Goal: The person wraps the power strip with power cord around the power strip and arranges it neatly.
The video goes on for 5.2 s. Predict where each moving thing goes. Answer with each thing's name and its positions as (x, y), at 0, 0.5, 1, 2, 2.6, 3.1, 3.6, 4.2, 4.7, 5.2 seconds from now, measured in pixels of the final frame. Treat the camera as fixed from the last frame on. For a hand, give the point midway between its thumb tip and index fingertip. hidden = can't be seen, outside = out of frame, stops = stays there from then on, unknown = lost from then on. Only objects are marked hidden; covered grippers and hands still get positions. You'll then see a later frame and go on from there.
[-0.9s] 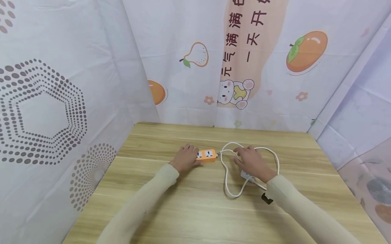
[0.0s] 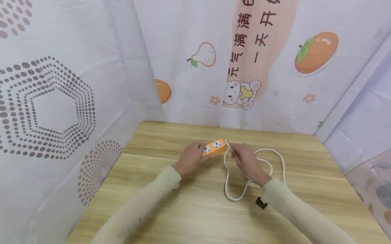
orange power strip with white cord: (208, 150) (211, 149) (208, 150) (210, 171) (207, 158) (204, 155) (204, 159) (205, 173) (212, 188) (210, 173)
left hand: (208, 154) (209, 149) (207, 149) (207, 169) (206, 150) (202, 148) (203, 155) (205, 172) (213, 188) (208, 175)
right hand: (228, 149) (225, 154) (228, 156) (225, 158) (227, 154) (226, 157) (226, 163) (226, 182) (223, 183) (224, 166)

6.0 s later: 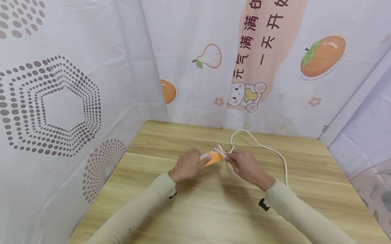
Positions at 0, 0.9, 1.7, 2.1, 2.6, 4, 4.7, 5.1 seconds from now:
orange power strip with white cord: (208, 159) (211, 157) (210, 157) (211, 163) (212, 171) (211, 171) (212, 161) (211, 160)
left hand: (203, 160) (208, 155) (208, 155) (210, 163) (209, 172) (209, 173) (208, 165) (207, 160)
right hand: (225, 161) (228, 163) (227, 167) (228, 171) (235, 176) (227, 168) (229, 166) (230, 166)

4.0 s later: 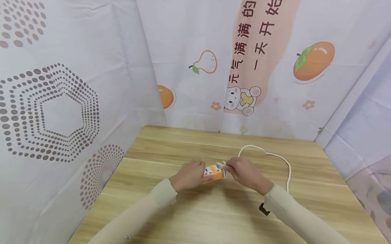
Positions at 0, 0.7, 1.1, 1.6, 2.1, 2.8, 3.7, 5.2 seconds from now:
orange power strip with white cord: (208, 174) (209, 163) (208, 163) (210, 164) (210, 166) (211, 171) (213, 195) (211, 172)
left hand: (207, 176) (206, 167) (205, 163) (210, 162) (211, 165) (212, 173) (215, 200) (209, 178)
right hand: (224, 170) (226, 168) (227, 169) (227, 170) (226, 172) (224, 178) (223, 193) (225, 170)

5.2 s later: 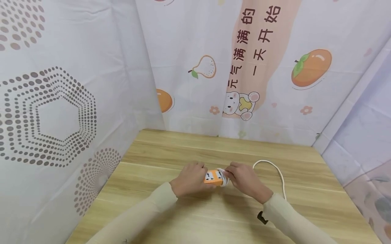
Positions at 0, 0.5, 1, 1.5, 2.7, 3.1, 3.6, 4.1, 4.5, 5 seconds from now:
orange power strip with white cord: (210, 178) (209, 170) (209, 166) (210, 168) (211, 170) (210, 173) (211, 185) (212, 201) (212, 204) (214, 194)
left hand: (207, 184) (207, 176) (209, 172) (209, 171) (214, 168) (212, 171) (211, 190) (211, 206) (208, 211) (211, 199)
right hand: (224, 176) (225, 175) (225, 174) (226, 173) (224, 174) (223, 179) (224, 193) (224, 200) (221, 202) (225, 187)

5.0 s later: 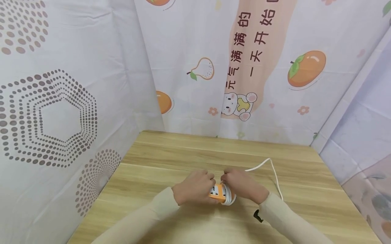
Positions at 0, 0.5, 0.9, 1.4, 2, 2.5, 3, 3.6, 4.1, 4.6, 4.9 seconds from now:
orange power strip with white cord: (214, 193) (214, 185) (209, 175) (208, 166) (209, 168) (209, 167) (210, 171) (210, 176) (210, 189) (213, 195) (214, 192)
left hand: (211, 198) (212, 191) (206, 181) (206, 172) (206, 171) (209, 167) (210, 170) (209, 179) (211, 194) (209, 202) (210, 199)
right hand: (225, 186) (226, 178) (223, 177) (224, 172) (225, 175) (222, 177) (220, 180) (219, 184) (222, 189) (221, 188) (221, 185)

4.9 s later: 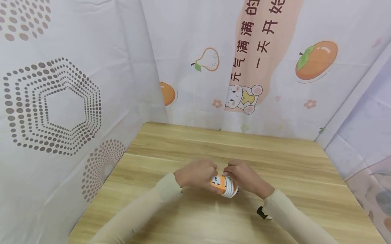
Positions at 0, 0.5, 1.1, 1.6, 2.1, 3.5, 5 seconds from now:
orange power strip with white cord: (217, 183) (215, 177) (214, 167) (215, 163) (214, 161) (216, 161) (216, 179)
left hand: (212, 190) (211, 183) (212, 171) (217, 166) (213, 167) (218, 161) (218, 181)

